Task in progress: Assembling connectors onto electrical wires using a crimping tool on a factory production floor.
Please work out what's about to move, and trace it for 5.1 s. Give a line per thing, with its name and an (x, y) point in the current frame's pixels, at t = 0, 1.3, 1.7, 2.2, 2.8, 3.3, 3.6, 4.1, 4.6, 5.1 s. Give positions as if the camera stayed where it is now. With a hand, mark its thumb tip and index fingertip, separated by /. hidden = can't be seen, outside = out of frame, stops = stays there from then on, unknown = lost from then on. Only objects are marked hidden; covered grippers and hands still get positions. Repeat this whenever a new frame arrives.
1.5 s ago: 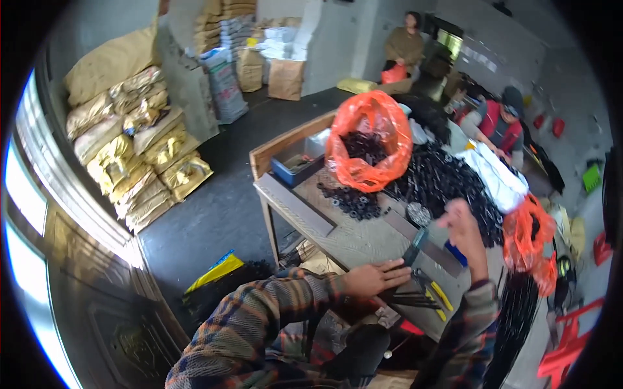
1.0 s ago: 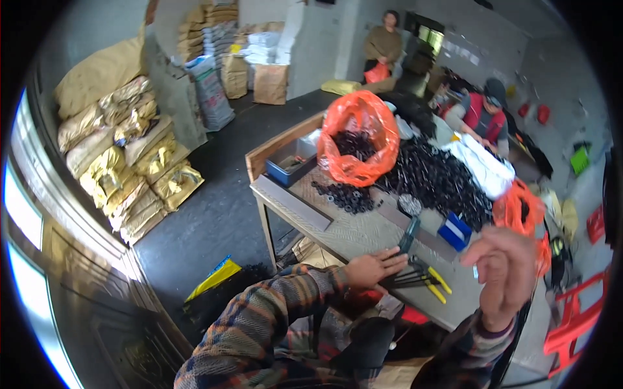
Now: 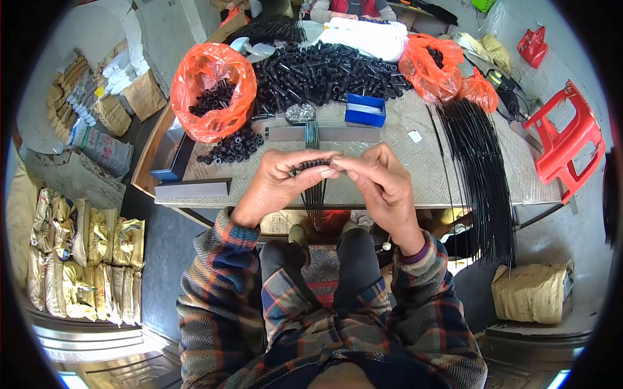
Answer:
bundle of thin black umbrella ribs: (312, 175) (308, 178) (307, 166) (415, 285) (315, 227) (326, 259) (318, 290) (317, 269) (311, 266) (309, 266)
left hand: (328, 174)/(338, 153) (335, 196)/(336, 164) (327, 226)/(338, 172) (363, 248)/(363, 233) (311, 258)/(314, 243) (322, 300)/(316, 294) (318, 291)/(332, 282) (319, 243)/(326, 247) (314, 239)/(320, 242) (311, 238)/(317, 242)
right hand: (354, 175)/(341, 159) (349, 173)/(336, 152) (312, 186)/(304, 177) (516, 352)/(524, 350) (327, 303)/(321, 299) (325, 292)/(320, 285) (330, 296)/(316, 290) (292, 110)/(291, 107) (280, 73)/(286, 71) (267, 105)/(273, 101)

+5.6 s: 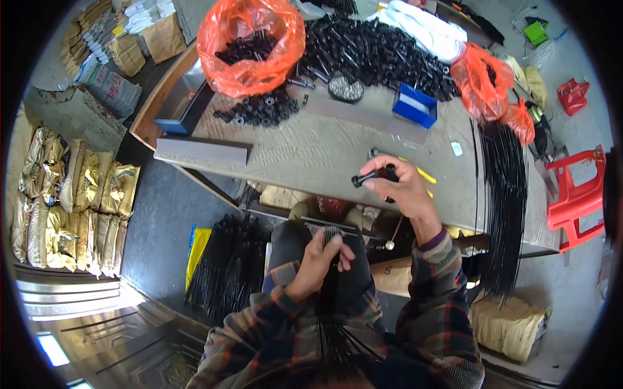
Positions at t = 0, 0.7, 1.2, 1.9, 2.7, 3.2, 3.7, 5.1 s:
bundle of thin black umbrella ribs: (331, 282) (346, 290) (345, 304) (343, 302) (340, 302) (334, 296) (332, 296) (335, 301)
black plastic runner sleeve: (364, 178) (356, 232) (348, 237) (343, 236) (338, 253) (325, 239) (322, 238) (322, 243)
black plastic top cap: (391, 178) (376, 214) (365, 216) (358, 217) (350, 228) (370, 259) (370, 259) (356, 263)
left hand: (336, 234)/(343, 239) (344, 254)/(346, 251) (348, 273)/(340, 247) (345, 271)/(337, 244) (342, 265)/(333, 248) (331, 261)/(324, 243) (329, 260)/(320, 243) (324, 266)/(318, 249)
right hand: (368, 185)/(365, 174) (357, 222)/(349, 218) (345, 228)/(345, 226) (334, 230)/(342, 225) (332, 247)/(341, 240) (362, 242)/(351, 232) (364, 241)/(357, 239) (329, 267)/(326, 260)

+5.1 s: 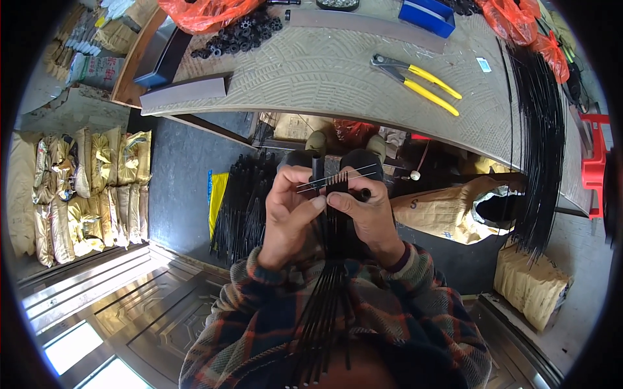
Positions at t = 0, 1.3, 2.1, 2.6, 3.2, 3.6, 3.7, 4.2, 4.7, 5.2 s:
bundle of thin black umbrella ribs: (336, 243) (334, 246) (336, 239) (336, 238) (332, 239) (330, 239) (331, 238) (331, 248) (334, 250) (325, 234)
black plastic runner sleeve: (317, 170) (312, 177) (342, 174) (338, 169) (331, 172) (326, 170) (324, 169) (300, 175) (292, 180) (321, 170)
black plastic top cap: (362, 194) (353, 202) (343, 139) (340, 135) (330, 140) (326, 139) (324, 137) (291, 145) (281, 150) (319, 140)
left hand: (322, 198)/(312, 178) (308, 197)/(317, 177) (336, 191)/(340, 178) (336, 188)/(336, 164) (335, 187)/(332, 170) (325, 189)/(327, 168) (320, 189)/(324, 166) (292, 191)/(310, 170) (286, 198)/(308, 171) (285, 242)/(294, 171)
right hand: (328, 200)/(325, 191) (321, 204)/(322, 196) (332, 161)/(316, 123) (331, 155)/(317, 119) (323, 156)/(313, 126) (329, 180)/(346, 94) (327, 189)/(371, 106) (322, 193)/(321, 198) (310, 198)/(309, 201) (324, 193)/(321, 188)

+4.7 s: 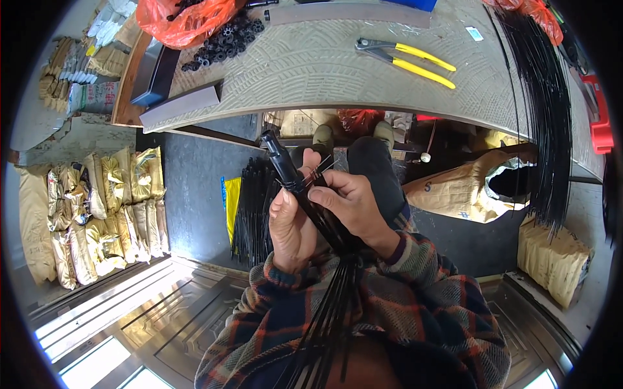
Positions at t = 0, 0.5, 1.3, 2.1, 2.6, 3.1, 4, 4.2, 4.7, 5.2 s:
bundle of thin black umbrella ribs: (341, 243) (328, 227) (254, 206) (250, 213) (237, 220) (240, 216) (245, 222) (243, 221) (240, 232) (242, 235)
black plastic runner sleeve: (290, 177) (316, 162) (250, 182) (246, 188) (234, 198) (235, 199) (244, 203) (238, 207) (242, 224) (246, 231)
black plastic top cap: (274, 149) (310, 133) (227, 167) (223, 174) (209, 184) (211, 184) (219, 191) (216, 196) (221, 219) (224, 229)
left hand: (285, 196)/(306, 166) (286, 240)/(291, 168) (252, 196)/(243, 184) (248, 207)/(242, 187) (241, 216)/(239, 187) (241, 221)/(238, 192) (237, 224)/(255, 196) (239, 226)/(254, 200) (247, 247)/(266, 208) (249, 253)/(266, 211)
right hand: (312, 193)/(311, 196) (323, 186)/(320, 181) (271, 203)/(275, 188) (268, 202)/(277, 197) (264, 217)/(267, 205) (267, 213)/(265, 202) (273, 219)/(276, 210) (273, 220)/(275, 211) (271, 232)/(283, 218) (275, 235)/(280, 202)

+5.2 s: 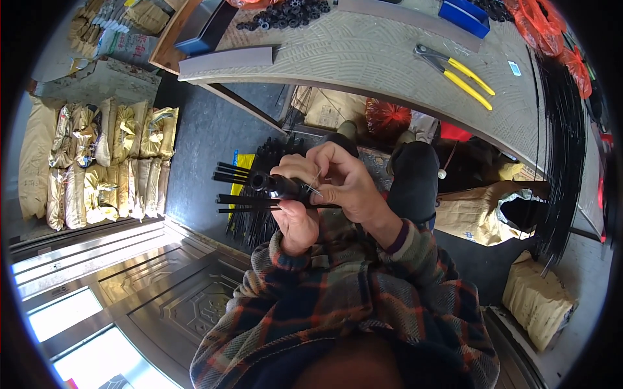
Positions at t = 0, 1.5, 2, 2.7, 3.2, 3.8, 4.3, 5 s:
bundle of thin black umbrella ribs: (277, 194) (350, 189) (354, 184) (350, 239) (342, 230) (337, 221) (323, 203) (284, 179)
yellow-handled pliers: (455, 73) (449, 174) (439, 188) (422, 253) (413, 238) (409, 211) (395, 193) (388, 163)
black plastic top cap: (263, 182) (366, 181) (370, 178) (371, 232) (359, 221) (352, 210) (336, 194) (301, 180)
left hand: (290, 210)/(308, 176) (369, 193)/(364, 177) (370, 201)/(363, 160) (372, 263)/(399, 224) (369, 257)/(391, 213) (376, 242)/(383, 197) (370, 229)/(356, 155) (331, 188)/(306, 127)
right hand: (311, 202)/(321, 171) (466, 164)/(442, 146) (443, 172)/(439, 170) (440, 278)/(424, 242) (433, 258)/(433, 218) (435, 227)/(423, 201) (398, 209)/(399, 200) (371, 178)/(364, 170)

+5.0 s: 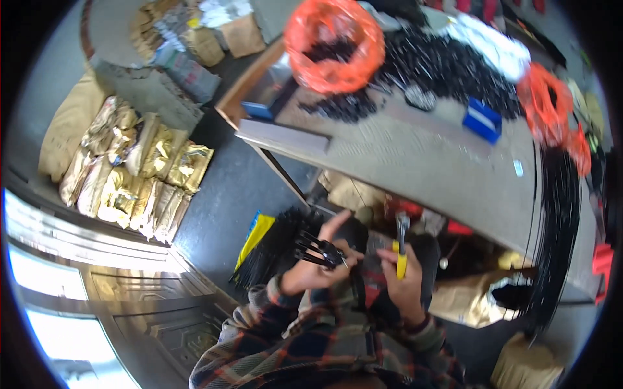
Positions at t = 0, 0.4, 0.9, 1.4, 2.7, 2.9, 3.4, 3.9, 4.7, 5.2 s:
bundle of thin black umbrella ribs: (317, 251) (330, 257) (327, 249) (322, 245) (324, 238) (325, 237) (334, 245) (335, 243) (329, 235) (333, 247)
yellow-handled pliers: (401, 251) (385, 256) (383, 256) (386, 257) (299, 200) (402, 268) (396, 268) (395, 268) (491, 202) (402, 217)
black plastic top cap: (331, 254) (340, 257) (337, 251) (329, 243) (320, 230) (318, 228) (341, 240) (342, 239) (339, 230) (335, 237)
left hand: (352, 264)/(343, 213) (356, 267)/(345, 218) (352, 261)/(339, 212) (339, 254)/(329, 212) (329, 245)/(316, 210) (343, 243)/(329, 201) (361, 255)/(349, 211) (354, 257)/(343, 210) (350, 249)/(336, 202) (348, 254)/(336, 208)
right hand: (385, 261)/(381, 254) (372, 273)/(367, 268) (369, 273)/(365, 266) (370, 269)/(367, 263) (303, 231)/(293, 217) (390, 285)/(386, 277) (384, 284)/(380, 279) (383, 281)/(379, 275) (446, 187)/(437, 182) (389, 234)/(385, 230)

